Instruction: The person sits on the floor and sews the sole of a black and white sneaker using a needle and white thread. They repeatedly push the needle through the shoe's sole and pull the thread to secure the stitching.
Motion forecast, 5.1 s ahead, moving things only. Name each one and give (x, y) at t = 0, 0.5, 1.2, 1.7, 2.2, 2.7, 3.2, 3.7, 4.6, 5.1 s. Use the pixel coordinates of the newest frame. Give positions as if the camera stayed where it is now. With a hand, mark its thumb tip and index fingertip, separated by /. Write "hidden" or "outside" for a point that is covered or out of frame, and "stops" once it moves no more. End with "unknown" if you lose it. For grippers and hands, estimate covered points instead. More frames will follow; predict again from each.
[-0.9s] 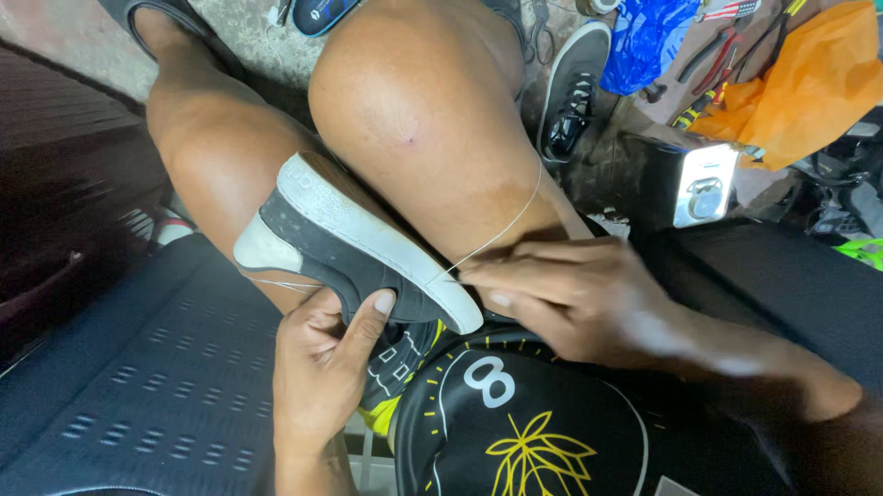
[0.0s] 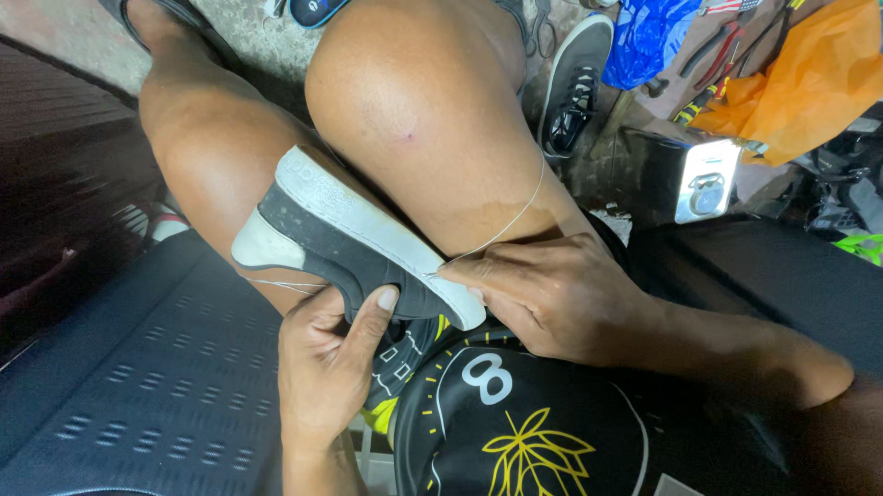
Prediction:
black and white sneaker: (352, 244) (357, 241) (347, 229) (356, 253) (377, 257) (362, 261) (373, 242) (366, 240) (360, 243) (370, 233)
sewing awl needle: (440, 274) (441, 270) (436, 272) (433, 274) (461, 270) (435, 275) (442, 268) (460, 265) (495, 257) (475, 277)
white thread: (499, 233) (499, 233) (499, 233) (295, 322) (350, 324) (264, 306) (244, 303) (513, 203) (468, 254) (309, 279)
left hand: (391, 294)/(393, 305) (400, 292)/(389, 304) (397, 272)/(375, 301) (229, 332)/(246, 330) (351, 331)/(328, 339) (347, 278)/(353, 266) (366, 289)/(361, 299) (371, 287)/(361, 298) (410, 312)/(392, 308) (430, 305)/(420, 283)
right hand: (484, 297)/(445, 269) (483, 300)/(452, 263) (438, 296)/(436, 272) (453, 285)/(448, 276) (479, 282)/(466, 266) (449, 287)/(447, 274) (462, 279)/(461, 268) (455, 294)/(450, 271) (502, 267)/(537, 249) (482, 290)/(475, 256)

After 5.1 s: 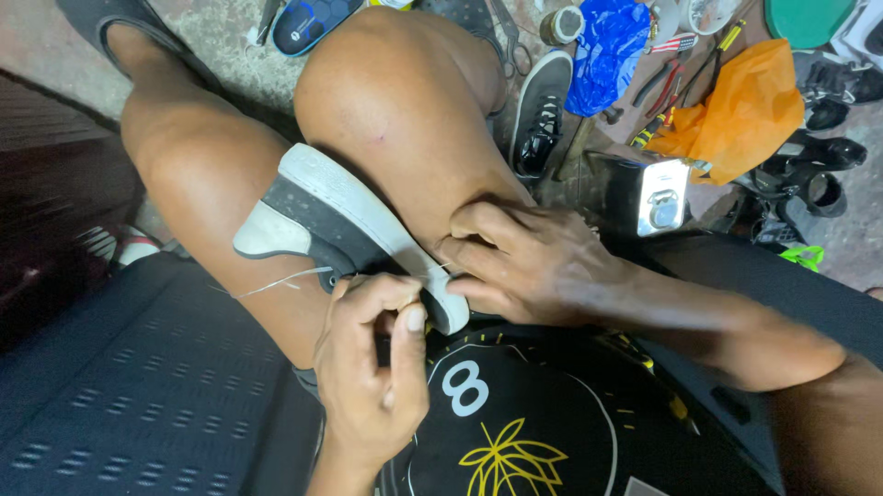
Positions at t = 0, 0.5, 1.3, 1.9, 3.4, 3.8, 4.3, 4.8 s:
sewing awl needle: (455, 277) (436, 297) (436, 295) (434, 276) (494, 288) (453, 274) (463, 244) (474, 210)
white thread: (292, 281) (286, 287) (456, 192) (332, 315) (464, 225) (473, 194) (468, 161) (479, 157)
left hand: (412, 303)/(401, 281) (463, 304)/(418, 223) (443, 307)/(405, 244) (310, 320)/(276, 372) (367, 297)/(335, 306) (343, 306)/(334, 303) (357, 304)/(347, 306) (351, 320)/(340, 329)
right hand: (462, 290)/(454, 257) (450, 307)/(450, 283) (465, 287)/(437, 237) (411, 320)/(400, 242) (491, 329)/(449, 227) (463, 286)/(475, 268) (448, 251)/(466, 269) (441, 235)/(467, 252)

